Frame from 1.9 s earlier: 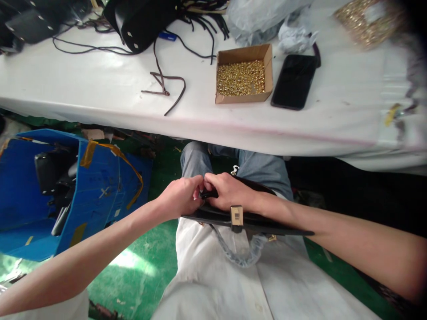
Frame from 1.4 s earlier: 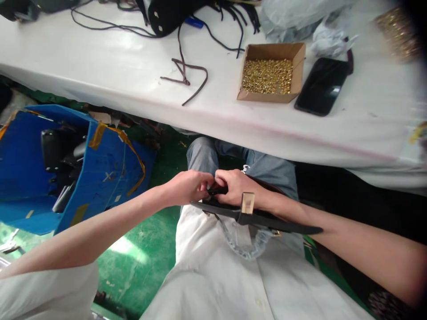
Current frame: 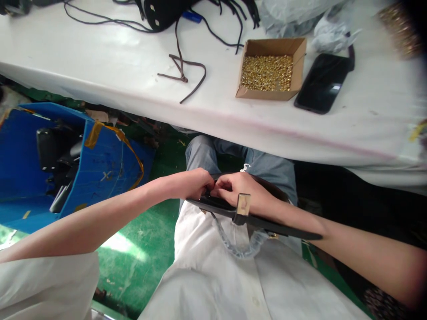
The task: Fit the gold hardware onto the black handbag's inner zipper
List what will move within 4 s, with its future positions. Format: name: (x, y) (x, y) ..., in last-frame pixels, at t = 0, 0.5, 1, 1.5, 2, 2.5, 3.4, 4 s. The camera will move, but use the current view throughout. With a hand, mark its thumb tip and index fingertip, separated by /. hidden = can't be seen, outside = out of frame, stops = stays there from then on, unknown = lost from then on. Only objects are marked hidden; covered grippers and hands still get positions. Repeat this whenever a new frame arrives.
right hand: (215, 192)/(217, 195) (215, 192)/(216, 189) (216, 196)/(214, 189) (215, 193)/(211, 189) (218, 194)/(213, 187) (215, 192)/(214, 190) (221, 192)/(220, 189) (221, 190)/(220, 189)

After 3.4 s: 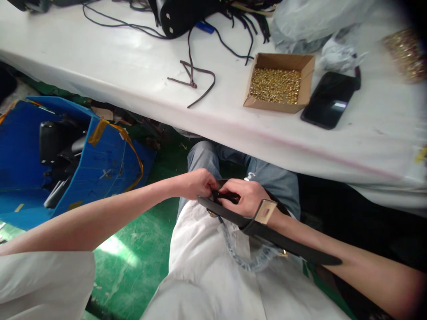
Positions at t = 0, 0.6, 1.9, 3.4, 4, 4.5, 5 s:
black handbag with gold clasp: (248, 215) (247, 216) (245, 221) (241, 221) (244, 221) (243, 218) (242, 218)
right hand: (223, 199)/(222, 196) (223, 198)/(222, 197) (221, 196)/(222, 194) (212, 205)/(218, 211) (219, 203)/(217, 201) (220, 201)/(218, 195) (218, 202)/(216, 196)

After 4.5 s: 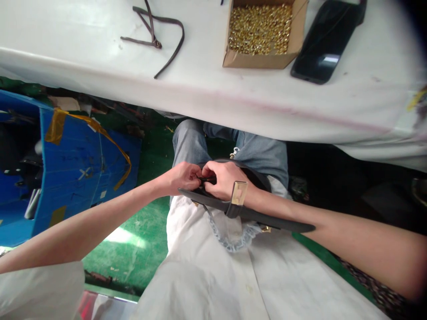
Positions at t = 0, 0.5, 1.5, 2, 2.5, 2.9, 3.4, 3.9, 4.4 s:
black handbag with gold clasp: (232, 196) (232, 196) (234, 204) (237, 204) (246, 213) (244, 217) (241, 221) stops
left hand: (196, 184)/(200, 185) (196, 185)/(199, 186) (199, 195)/(193, 176) (197, 229)/(200, 220) (212, 208)/(205, 229) (193, 198)/(193, 195) (191, 214)/(193, 218) (192, 215)/(195, 216) (193, 215)/(196, 215)
right hand: (208, 183)/(206, 176) (206, 184)/(204, 178) (202, 189)/(199, 187) (203, 181)/(198, 182) (200, 198)/(203, 200) (199, 201)/(201, 204) (200, 210)/(195, 212) (204, 211)/(200, 217) (203, 211)/(199, 215)

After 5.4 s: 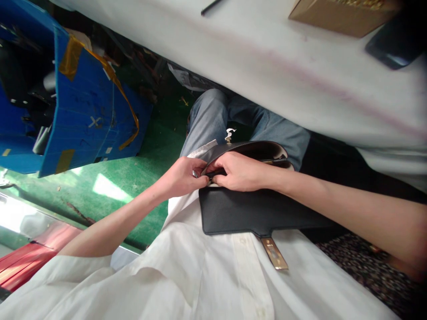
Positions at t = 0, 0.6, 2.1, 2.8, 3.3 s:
left hand: (205, 179)/(209, 179) (205, 178)/(204, 177) (207, 172)/(214, 170) (208, 171)/(209, 174) (208, 174)/(213, 179)
right hand: (216, 179)/(206, 182) (216, 177)/(209, 180) (218, 174)/(217, 174) (221, 177)/(226, 178) (220, 173)/(220, 173)

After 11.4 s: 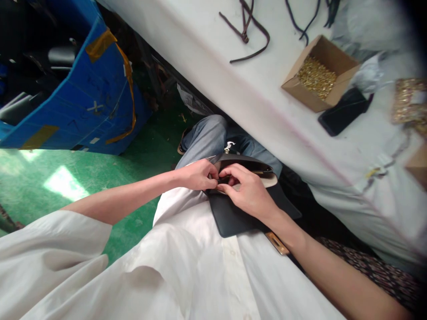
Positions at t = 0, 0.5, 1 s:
black handbag with gold clasp: (248, 196) (251, 199) (260, 202)
left hand: (216, 185)/(213, 187) (218, 186)/(216, 189) (215, 188)/(229, 186)
right hand: (221, 186)/(222, 178) (223, 187)/(227, 179) (229, 192)/(237, 185)

